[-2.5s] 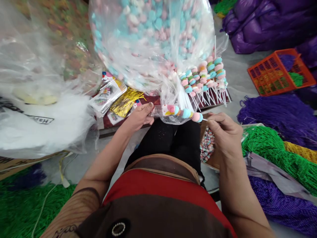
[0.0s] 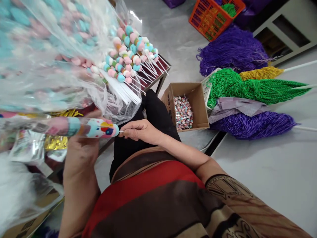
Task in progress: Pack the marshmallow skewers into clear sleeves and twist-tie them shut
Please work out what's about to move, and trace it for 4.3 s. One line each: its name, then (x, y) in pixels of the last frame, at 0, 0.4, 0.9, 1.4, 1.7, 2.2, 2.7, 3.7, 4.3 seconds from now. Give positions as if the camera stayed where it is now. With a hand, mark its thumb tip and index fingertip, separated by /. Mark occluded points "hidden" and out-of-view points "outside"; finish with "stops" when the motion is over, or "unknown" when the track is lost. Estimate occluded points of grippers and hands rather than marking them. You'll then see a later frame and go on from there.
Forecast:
pastel marshmallow skewer: (84, 127) (72, 123) (68, 110) (87, 109) (90, 105) (80, 106) (88, 120) (66, 118) outside
clear printed sleeve: hidden (60, 123) (54, 104) (79, 103) (85, 101) (76, 103) (85, 117) (65, 116) outside
right hand: (123, 133)/(119, 135) (111, 131)/(111, 135) (111, 129)/(112, 132) (112, 131)/(114, 135) (110, 133)/(114, 137) (111, 135)/(116, 140) (117, 120)/(115, 116) (43, 124)/(54, 119) (79, 116)/(84, 118)

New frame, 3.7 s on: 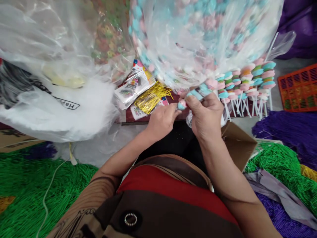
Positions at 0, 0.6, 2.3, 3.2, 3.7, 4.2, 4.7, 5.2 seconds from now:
pastel marshmallow skewer: (193, 98) (135, 71) (144, 77) (154, 78) (163, 81) (172, 84) (181, 86) (186, 86)
clear printed sleeve: (195, 97) (134, 67) (144, 74) (155, 75) (164, 78) (173, 81) (183, 84) (188, 83)
gold twist tie: hidden hidden hidden (179, 79) (166, 96) (168, 103) (169, 102) (175, 101)
left hand: (183, 109)/(177, 112) (134, 75)/(141, 92) (144, 86)/(147, 98) (156, 86)/(155, 98) unknown
right hand: (188, 93)/(186, 92) (167, 93)/(165, 96) (165, 92)/(162, 95) (176, 77)/(171, 81) (165, 98)/(161, 91) (170, 97)/(166, 100) (170, 96)/(173, 103) (176, 97)/(175, 103)

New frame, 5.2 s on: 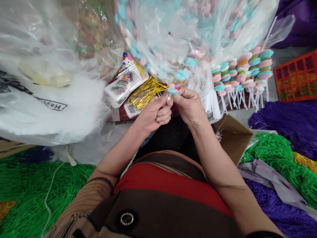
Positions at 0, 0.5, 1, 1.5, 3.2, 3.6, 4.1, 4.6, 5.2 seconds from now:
pastel marshmallow skewer: (179, 79) (178, 72) (173, 67) (178, 73) (185, 67) (194, 69) (212, 74) (182, 90) (231, 132)
clear printed sleeve: (181, 76) (180, 68) (175, 62) (180, 69) (187, 63) (197, 64) (217, 70) (182, 84) (231, 135)
gold twist tie: (169, 97) (169, 89) (183, 76) (169, 92) (171, 85) (184, 87) (183, 97) (181, 108) hidden
left hand: (169, 87)/(169, 105) (170, 81)/(169, 97) (165, 80)/(165, 94) (168, 82)/(163, 99) unknown
right hand: (169, 92)/(169, 98) (173, 86)/(169, 93) (187, 82)/(180, 85) (171, 93)/(171, 98) (177, 86)/(173, 86) (187, 89)/(184, 94) (214, 82)/(205, 86) (189, 106)/(184, 109) (238, 123)/(231, 124)

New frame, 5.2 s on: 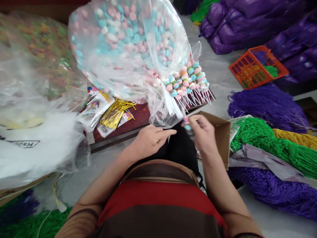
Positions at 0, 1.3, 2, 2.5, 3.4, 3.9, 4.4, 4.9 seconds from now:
clear printed sleeve: hidden (128, 117) (137, 118) (140, 112) (136, 111) (132, 109) (133, 111) (136, 114)
pastel marshmallow skewer: hidden hidden hidden (168, 89) (168, 89) (171, 90) (174, 100) (164, 113)
left hand: (165, 134)/(174, 131) (126, 112)/(126, 114) (140, 115)/(138, 110) (136, 112)/(134, 117) (128, 104)/(130, 116) (119, 100)/(127, 115) (118, 98)/(126, 119) (119, 99)/(129, 120)
right hand: (188, 119)/(187, 121) (144, 124)/(138, 125) (133, 111)/(134, 113) (139, 110)/(142, 108) (170, 94)/(169, 99) (180, 100)/(179, 101) (183, 108)/(183, 109) (179, 117)/(179, 116)

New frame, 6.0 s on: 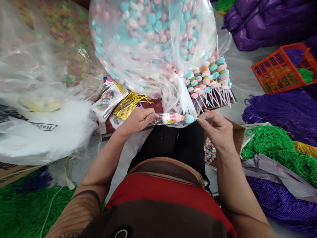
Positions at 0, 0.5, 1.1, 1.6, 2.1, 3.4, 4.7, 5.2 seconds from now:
clear printed sleeve: (160, 119) (158, 111) (162, 99) (169, 103) (186, 107) (179, 90) (171, 81) (168, 89)
pastel marshmallow skewer: (179, 118) (180, 114) (180, 110) (179, 118) (188, 119) (177, 102) (171, 86) (169, 93)
left hand: (160, 113)/(153, 121) (148, 96)/(165, 108) (181, 105)/(175, 103) (187, 108)/(182, 95) unknown
right hand: (197, 119)/(198, 120) (195, 119)/(194, 119) (193, 120)/(190, 121) (192, 129)/(187, 129) (198, 143)/(187, 143) (187, 121)/(178, 124) (181, 117)/(175, 120) (181, 120)/(178, 126)

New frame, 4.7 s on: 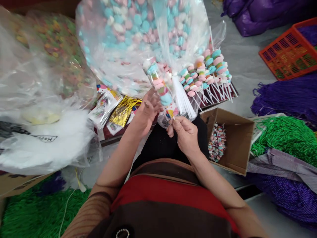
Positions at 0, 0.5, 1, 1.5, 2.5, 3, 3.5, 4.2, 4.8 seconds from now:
clear printed sleeve: (158, 85) (155, 94) (190, 107) (164, 102) (109, 96) (125, 94) (141, 92) (149, 101) (147, 91)
pastel marshmallow skewer: (160, 89) (156, 98) (188, 109) (162, 104) (111, 99) (126, 97) (140, 96) (148, 105) (146, 95)
gold twist tie: hidden hidden hidden hidden (142, 96) (133, 108) (138, 110) (144, 120) (143, 109)
left hand: (155, 100)/(164, 97) (171, 111)/(173, 120) (182, 122)/(180, 123) (156, 115)/(154, 122) (113, 102)/(121, 113) unknown
right hand: (174, 119)/(169, 123) (173, 124)/(172, 130) (172, 109)/(176, 108) (150, 107)/(155, 104) (142, 100)/(144, 103) (135, 109)/(136, 112) (140, 111)/(140, 114) (141, 120)/(141, 117) (143, 109)/(145, 114)

